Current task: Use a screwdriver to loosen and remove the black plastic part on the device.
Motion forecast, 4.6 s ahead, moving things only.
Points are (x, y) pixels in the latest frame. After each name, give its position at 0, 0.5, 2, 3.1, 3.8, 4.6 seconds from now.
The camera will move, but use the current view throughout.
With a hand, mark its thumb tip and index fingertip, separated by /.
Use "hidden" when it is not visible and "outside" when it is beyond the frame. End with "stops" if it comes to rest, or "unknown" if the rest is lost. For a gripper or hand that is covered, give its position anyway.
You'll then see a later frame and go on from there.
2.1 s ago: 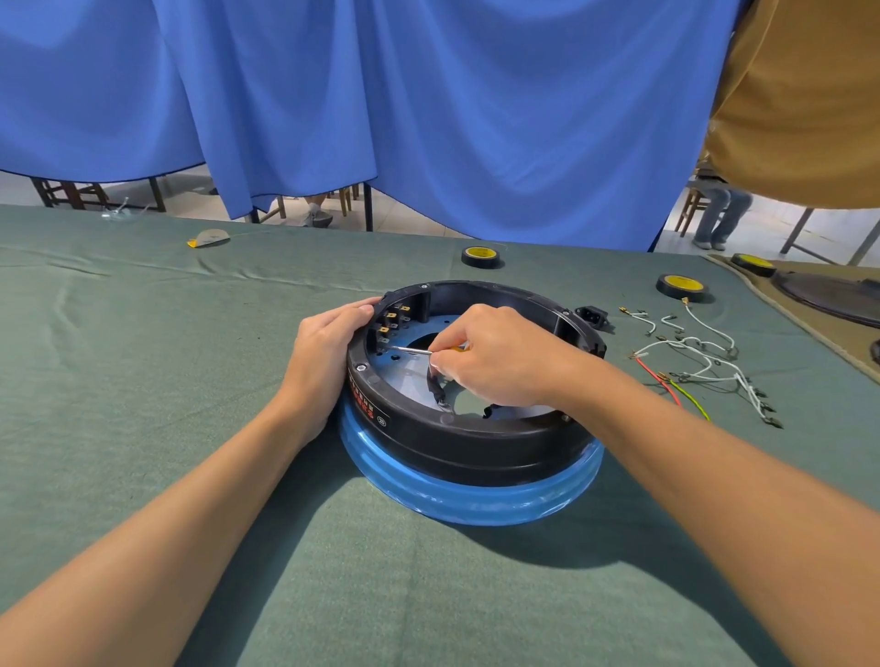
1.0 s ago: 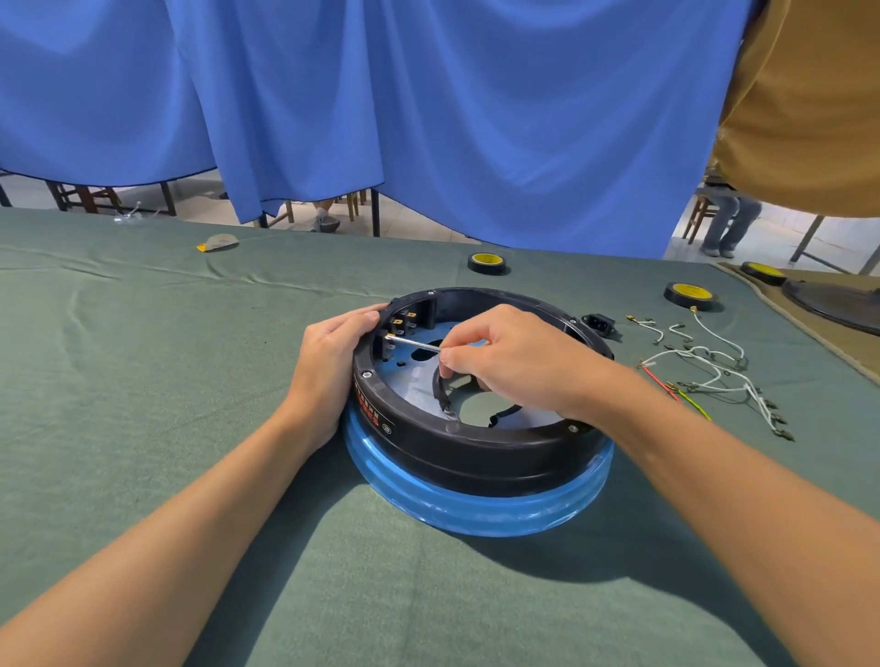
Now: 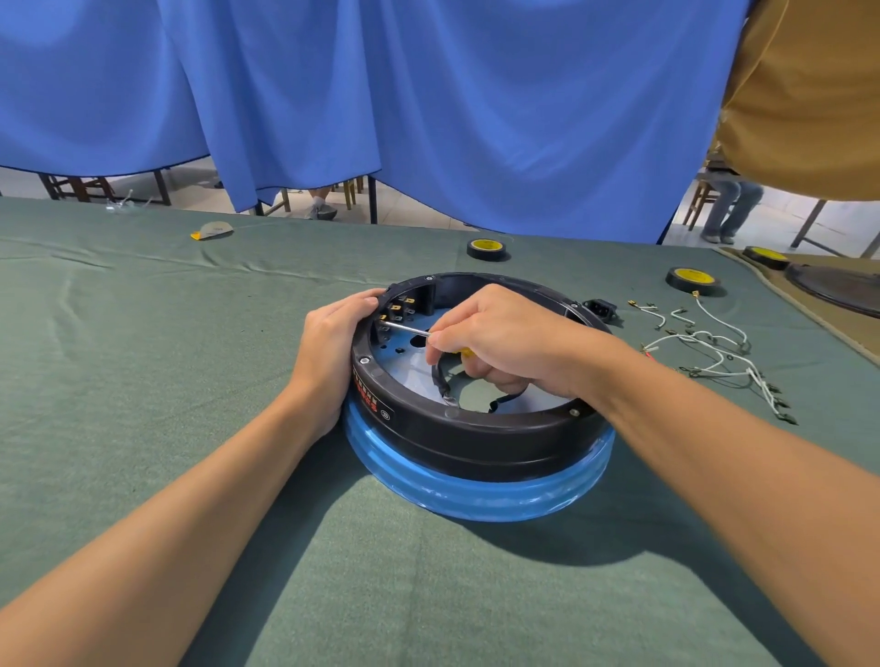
round black and blue electric cooker base: (478, 399) (477, 398) (451, 372) (436, 341) (453, 341) (455, 335)
yellow-handled screwdriver: (454, 345) (428, 335) (586, 310) (503, 328) (467, 412) (464, 403)
left hand: (375, 307)/(406, 299) (374, 307)/(402, 298) (348, 301)/(374, 285) (349, 302)/(385, 310) stops
right hand: (439, 340)/(432, 367) (435, 336)/(430, 370) (552, 313)/(566, 314) (490, 337)/(491, 327) (454, 419)/(467, 415) (439, 403)/(447, 405)

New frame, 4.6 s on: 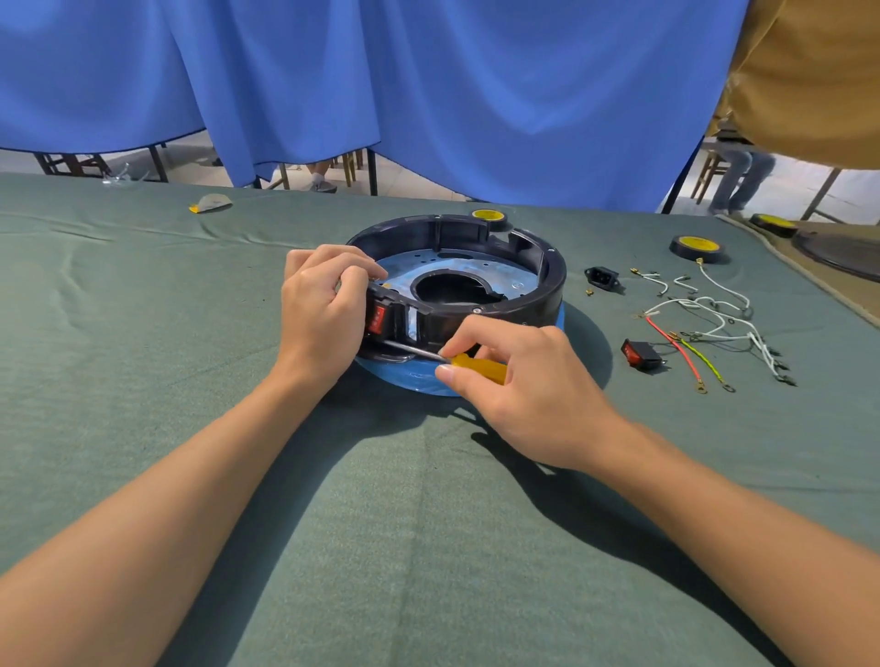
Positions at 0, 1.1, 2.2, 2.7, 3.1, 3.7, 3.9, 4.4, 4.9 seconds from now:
round black and blue electric cooker base: (455, 300) (452, 299) (448, 302) (451, 275) (452, 297) (452, 304) stops
yellow-handled screwdriver: (463, 363) (467, 357) (484, 346) (429, 337) (377, 355) (607, 357) (653, 369) (639, 373) (647, 363)
black rocker switch with red button: (380, 319) (372, 322) (358, 334) (358, 334) (352, 336) (537, 313) (595, 341) (592, 360) (593, 356)
left hand: (348, 271)/(389, 281) (345, 268)/(374, 259) (344, 268)/(370, 259) (341, 267)/(364, 253) (336, 269)/(361, 257) (363, 258)/(386, 260) (393, 270)/(412, 281) (391, 267)/(411, 287) (397, 284)/(343, 268)
right hand: (438, 363)/(447, 365) (444, 363)/(456, 362) (458, 351)/(457, 349) (380, 338)/(404, 334) (333, 342)/(358, 328) (554, 330)/(552, 311) (612, 354)/(605, 333) (589, 370)/(583, 330) (602, 353)/(596, 325)

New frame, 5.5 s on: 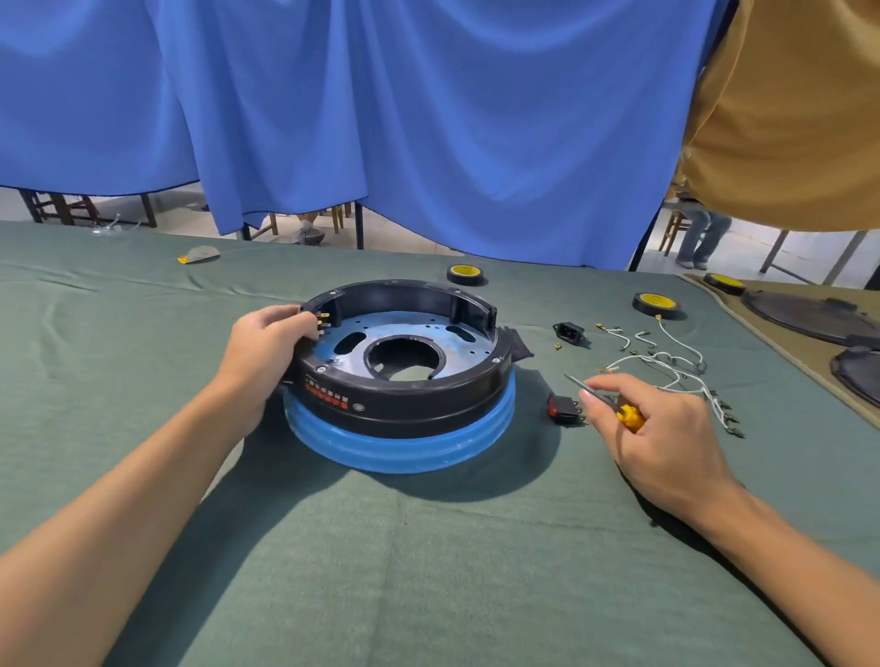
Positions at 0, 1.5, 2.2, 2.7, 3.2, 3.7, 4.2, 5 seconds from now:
round black and blue electric cooker base: (401, 377) (420, 438) (418, 440) (422, 437) (424, 439) (416, 432) (405, 399) (400, 395)
yellow-handled screwdriver: (624, 413) (435, 371) (405, 359) (387, 359) (385, 370) (493, 342) (530, 345) (526, 340)
left hand: (321, 337)/(331, 328) (328, 323)/(362, 323) (327, 327)/(359, 324) (324, 328)/(358, 325) (328, 328)/(356, 321) (315, 332)/(349, 313) (293, 327)/(324, 300) (265, 316)/(291, 319)
right hand: (582, 405)/(584, 394) (405, 368)/(417, 385) (384, 353)/(412, 390) (387, 349)/(405, 386) (379, 366)/(414, 401) (471, 321)/(464, 332) (469, 335)/(511, 350) (495, 363)/(509, 353)

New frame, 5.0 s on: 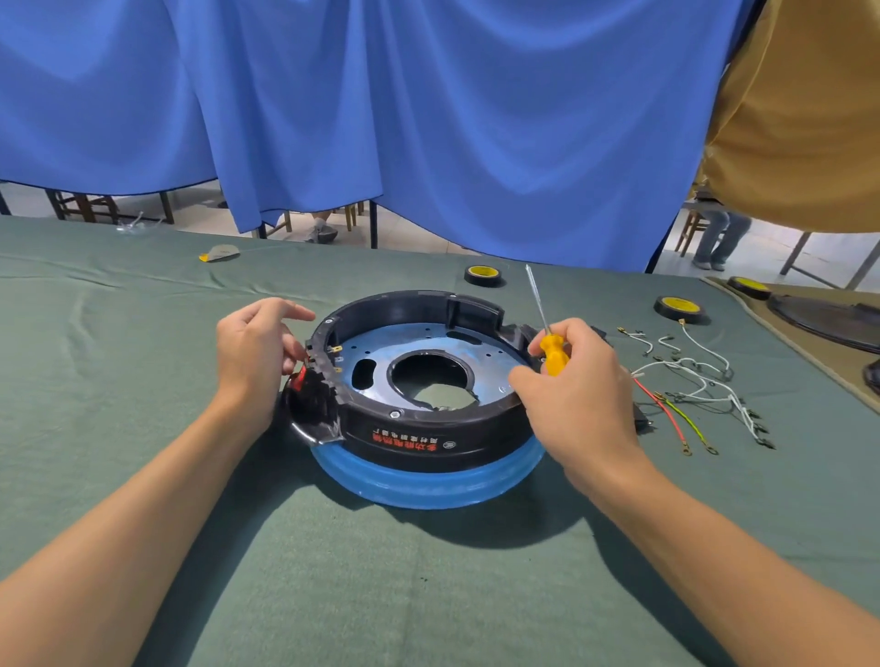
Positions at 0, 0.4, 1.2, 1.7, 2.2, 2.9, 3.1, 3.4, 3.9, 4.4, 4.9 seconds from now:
round black and blue electric cooker base: (424, 399) (430, 373) (449, 370) (450, 373) (452, 373) (449, 373) (443, 373) (447, 370) (447, 369) (453, 377) (453, 376)
yellow-handled screwdriver: (553, 345) (551, 302) (436, 409) (460, 423) (461, 451) (500, 410) (465, 379) (390, 469) (406, 479) (644, 402) (630, 439)
black rocker switch with red button: (300, 380) (300, 380) (300, 380) (300, 380) (360, 414) (319, 518) (319, 518) (319, 518) (369, 500) (619, 428) (614, 461)
left hand: (290, 317)/(315, 320) (325, 317)/(331, 310) (340, 330)/(378, 325) (341, 330)/(379, 329) (342, 329)/(379, 331) (342, 327)/(379, 331) (343, 330)/(377, 330) (338, 320)/(358, 308) (346, 308)/(368, 304) (380, 322)/(404, 330) (379, 324)/(404, 333)
right hand: (520, 368)/(535, 359) (539, 301)/(546, 308) (444, 441)/(436, 401) (443, 421)/(429, 390) (453, 455)/(452, 454) (471, 405)/(455, 394) (460, 386)/(454, 405) (332, 488)/(350, 482) (352, 527)/(352, 485) (605, 452)/(591, 419) (578, 479)/(578, 447)

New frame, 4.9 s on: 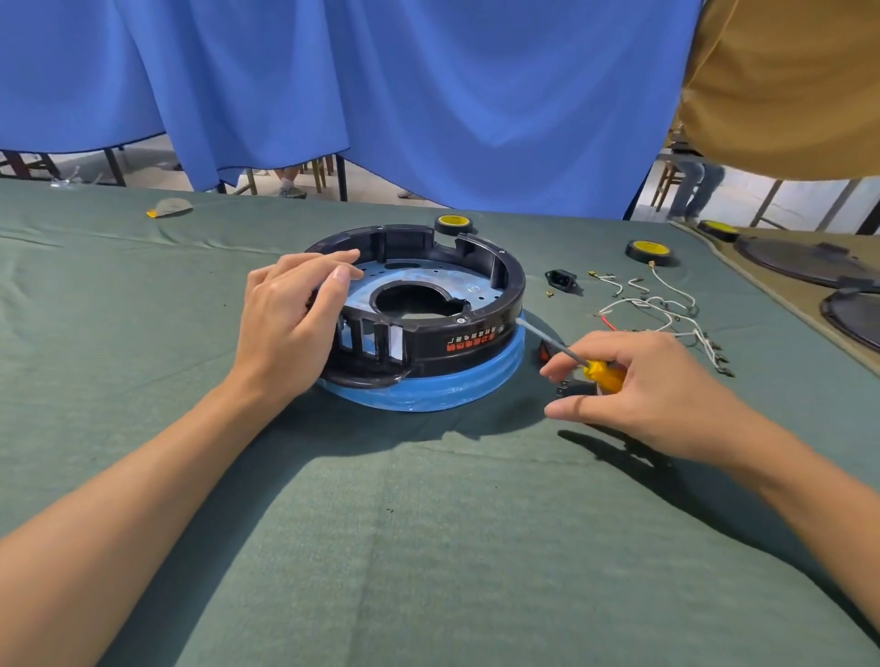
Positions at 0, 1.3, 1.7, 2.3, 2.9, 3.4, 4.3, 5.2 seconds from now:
round black and blue electric cooker base: (418, 318) (417, 318) (414, 319) (394, 382) (401, 385) stops
yellow-handled screwdriver: (594, 369) (605, 367) (591, 306) (503, 272) (365, 302) (363, 291) (366, 299) (373, 303)
black rocker switch with red button: (577, 389) (558, 383) stops
left hand: (335, 264)/(365, 276) (332, 266)/(359, 271) (323, 280)/(280, 242) (321, 268)/(307, 281) (305, 268)/(328, 288) (306, 266)/(327, 296) (310, 274)/(334, 293) (313, 278)/(338, 295)
right hand: (544, 411)/(543, 381) (559, 394)/(575, 388) (541, 305)/(541, 293) (469, 265)/(460, 275) (378, 291)/(350, 293) (383, 283)/(355, 298) (381, 292)/(349, 298) (381, 296)/(353, 307)

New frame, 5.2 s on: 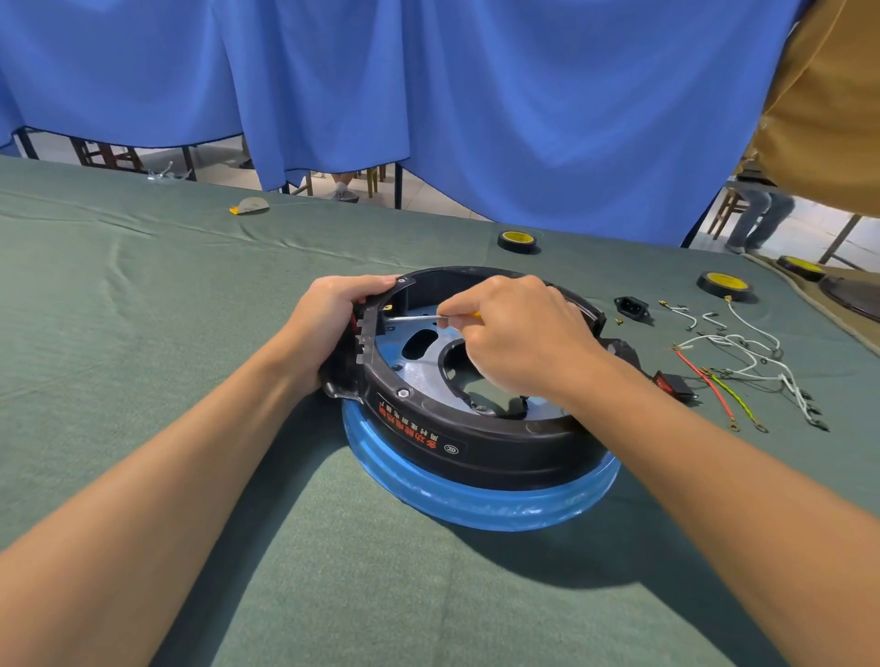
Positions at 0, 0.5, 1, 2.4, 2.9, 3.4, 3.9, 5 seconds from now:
round black and blue electric cooker base: (476, 400) (477, 399) (480, 397) (464, 337) (461, 332) (473, 330) stops
yellow-handled screwdriver: (454, 316) (455, 312) (478, 303) (590, 278) (581, 266) (473, 379) (450, 389) (466, 380)
left hand: (396, 286)/(416, 305) (397, 286)/(414, 308) (396, 282)/(412, 299) (358, 276)/(379, 251) (359, 275)/(385, 262) (368, 279)/(405, 262) (366, 274)/(406, 262) (381, 277)/(412, 272)
right hand: (463, 311)/(433, 319) (461, 308)/(431, 320) (473, 294)/(444, 299) (564, 281)/(581, 278) (566, 284)/(570, 259) (464, 391)/(473, 386) (439, 395)/(458, 406) (447, 362)/(474, 386)

